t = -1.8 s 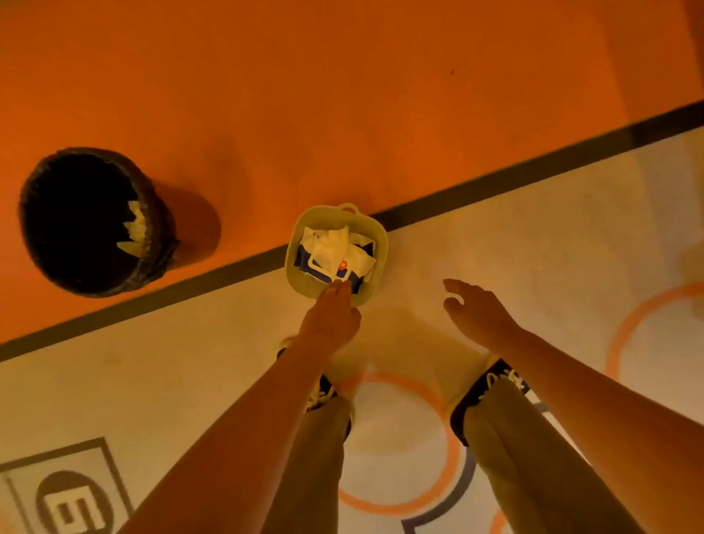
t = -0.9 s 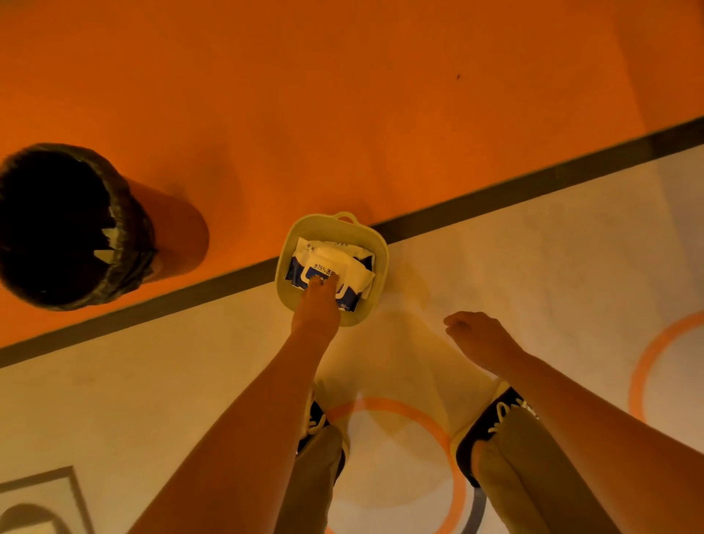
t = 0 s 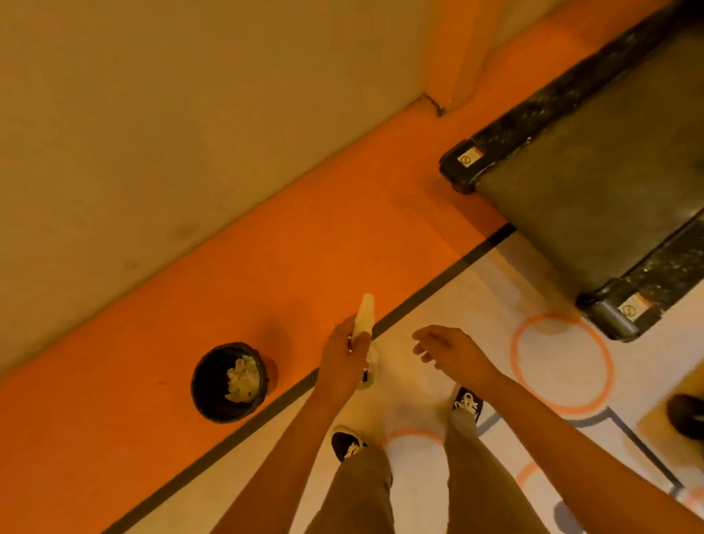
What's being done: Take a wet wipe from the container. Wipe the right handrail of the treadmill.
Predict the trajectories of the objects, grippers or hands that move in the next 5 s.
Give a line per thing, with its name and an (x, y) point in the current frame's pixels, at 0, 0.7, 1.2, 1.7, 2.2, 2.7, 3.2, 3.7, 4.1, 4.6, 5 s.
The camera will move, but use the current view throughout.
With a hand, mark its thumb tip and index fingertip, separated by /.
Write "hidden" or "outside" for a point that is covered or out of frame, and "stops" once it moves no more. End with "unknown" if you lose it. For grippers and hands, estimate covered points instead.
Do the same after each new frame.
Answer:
white wet wipe: (364, 318) (654, 313) outside outside outside outside outside outside outside outside outside
left hand: (366, 332)/(367, 316) (665, 300)/(660, 270) outside outside outside outside outside outside outside outside outside
right hand: (425, 337)/(412, 342) (641, 293)/(613, 303) outside outside outside outside outside outside outside outside outside

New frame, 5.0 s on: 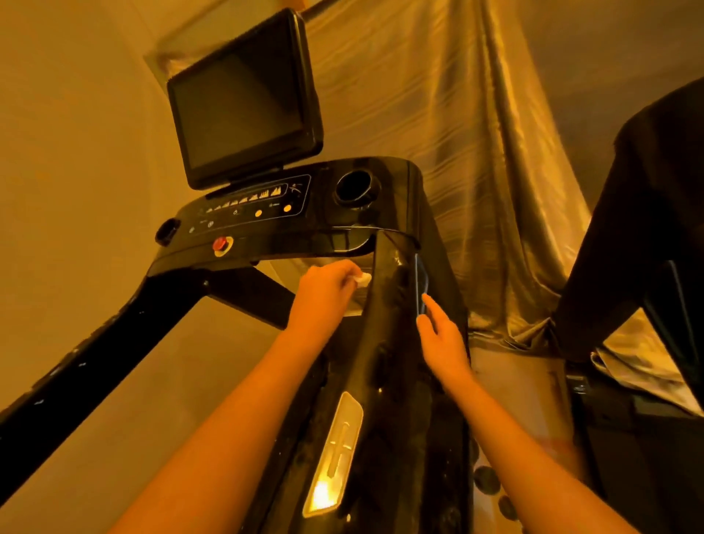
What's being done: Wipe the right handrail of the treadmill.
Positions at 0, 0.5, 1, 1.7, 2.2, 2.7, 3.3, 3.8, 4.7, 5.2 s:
white wet wipe: (361, 280) (384, 242) (384, 229) (385, 234) (383, 254) (381, 270) (378, 285) (374, 304) (368, 327) (355, 361)
left hand: (353, 278)/(360, 276) (376, 247)/(378, 245) (406, 249)/(400, 223) (409, 256)/(393, 226) (401, 273)/(390, 250) (385, 278)/(386, 272) (393, 308)/(392, 281) (387, 325)/(384, 296) (381, 351)/(380, 317) (369, 392)/(369, 350)
right hand: (420, 317)/(425, 294) (408, 314)/(416, 294) (407, 313)/(417, 291) (407, 312)/(417, 291) (408, 315)/(417, 294) (410, 313)/(418, 292) (410, 315)/(417, 296) (409, 314)/(417, 296) (406, 320)/(414, 300) (398, 362)/(409, 336)

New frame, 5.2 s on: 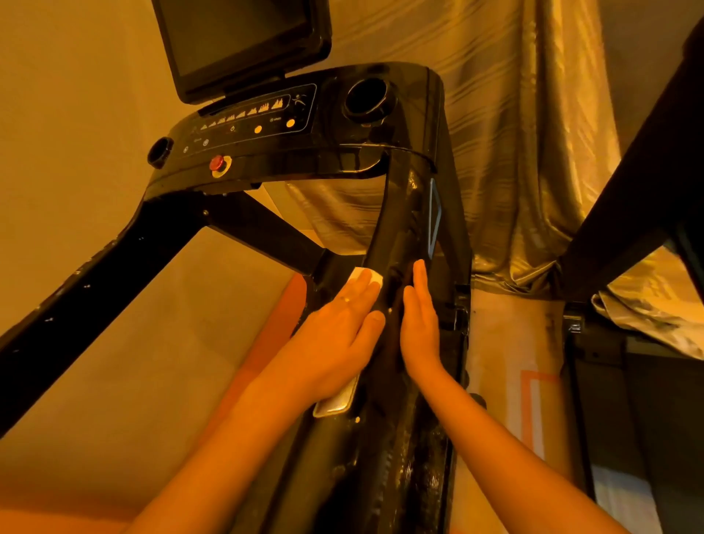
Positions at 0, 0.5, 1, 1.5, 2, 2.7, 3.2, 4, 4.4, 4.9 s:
white wet wipe: (365, 280) (358, 299) (343, 332) (323, 378) (306, 417) (297, 468) outside outside outside (285, 507)
left hand: (379, 310)/(380, 270) (376, 336)/(369, 289) (362, 366)/(358, 315) (344, 418)/(346, 363) (325, 465)/(337, 403) (307, 520)/(313, 438) outside/(283, 529) outside outside outside/(303, 484)
right hand: (408, 287)/(420, 262) (393, 342)/(411, 308) (389, 353)/(406, 317) (390, 355)/(405, 323) (373, 416)/(394, 367) (380, 408)/(396, 368) (380, 408)/(397, 368) (379, 409)/(396, 367) (380, 409)/(397, 367) (384, 400)/(399, 358)

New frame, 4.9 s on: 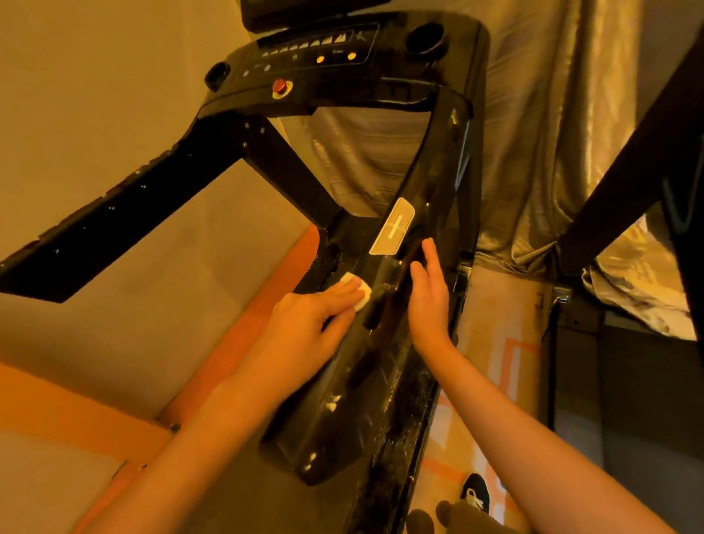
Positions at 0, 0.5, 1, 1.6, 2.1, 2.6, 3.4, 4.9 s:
white wet wipe: (355, 290) (420, 160) (461, 90) (452, 101) (449, 104) (451, 110) (445, 124) (435, 152)
left hand: (355, 311)/(367, 281) (419, 170)/(430, 156) (463, 104)/(459, 108) (458, 124)/(463, 106) (463, 126)/(460, 108) (462, 133)/(462, 116) (465, 154)/(455, 127) (454, 180)/(447, 156)
right hand: (416, 263)/(430, 240) (449, 202)/(459, 186) (441, 190)/(459, 169) (441, 190)/(459, 169) (442, 190)/(459, 169) (443, 189)/(460, 168) (443, 188)/(460, 167) (447, 185)/(458, 172)

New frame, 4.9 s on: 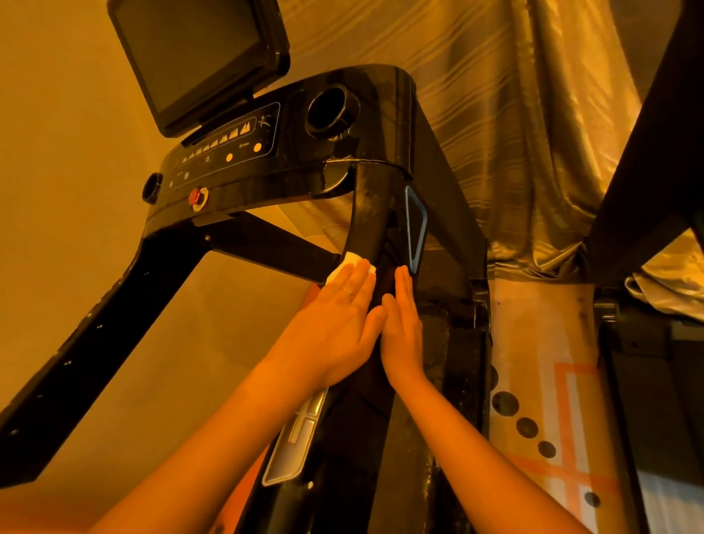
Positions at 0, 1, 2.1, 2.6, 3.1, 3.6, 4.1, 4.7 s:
white wet wipe: (352, 268) (340, 304) (329, 347) (308, 400) (286, 463) outside outside outside
left hand: (383, 304)/(373, 263) (368, 344)/(361, 299) (364, 392)/(354, 337) (348, 451)/(338, 382) (335, 524)/(321, 437) outside/(290, 532) outside outside
right hand: (387, 292)/(401, 266) (382, 342)/(396, 312) (384, 388)/(401, 354) (362, 430)/(380, 385) stops

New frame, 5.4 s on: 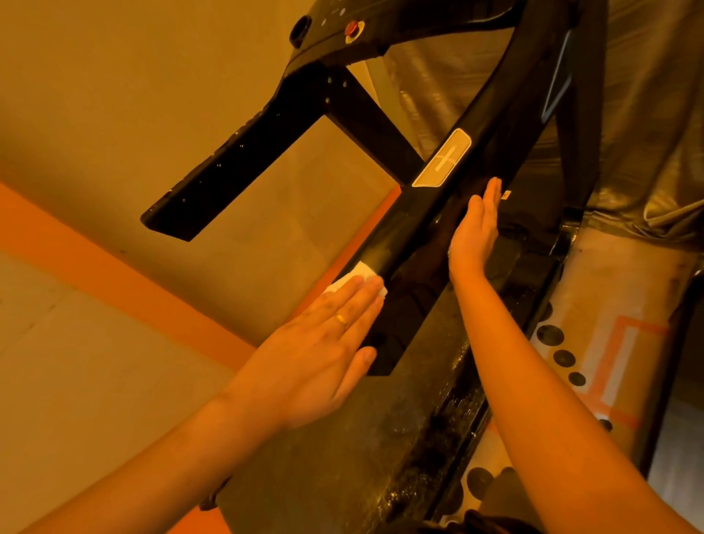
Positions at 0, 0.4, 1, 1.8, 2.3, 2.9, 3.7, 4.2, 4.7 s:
white wet wipe: (357, 281) (422, 188) (507, 72) (563, 2) (562, 5) (542, 44) (536, 52) (524, 75) (512, 93)
left hand: (375, 343)/(381, 288) (431, 217)/(444, 182) (502, 91)/(516, 72) (564, 38)/(574, 19) (564, 40)/(576, 14) (550, 71)/(561, 49) (550, 77)/(558, 58) (537, 106)/(542, 84) (523, 129)/(532, 104)
right hand: (478, 195)/(496, 181) (478, 198)/(498, 179) (523, 139)/(540, 122) (524, 125)/(547, 99) (524, 125)/(547, 98) (523, 127)/(542, 106) (525, 126)/(541, 111) (530, 119)/(543, 109) (525, 130)/(538, 119)

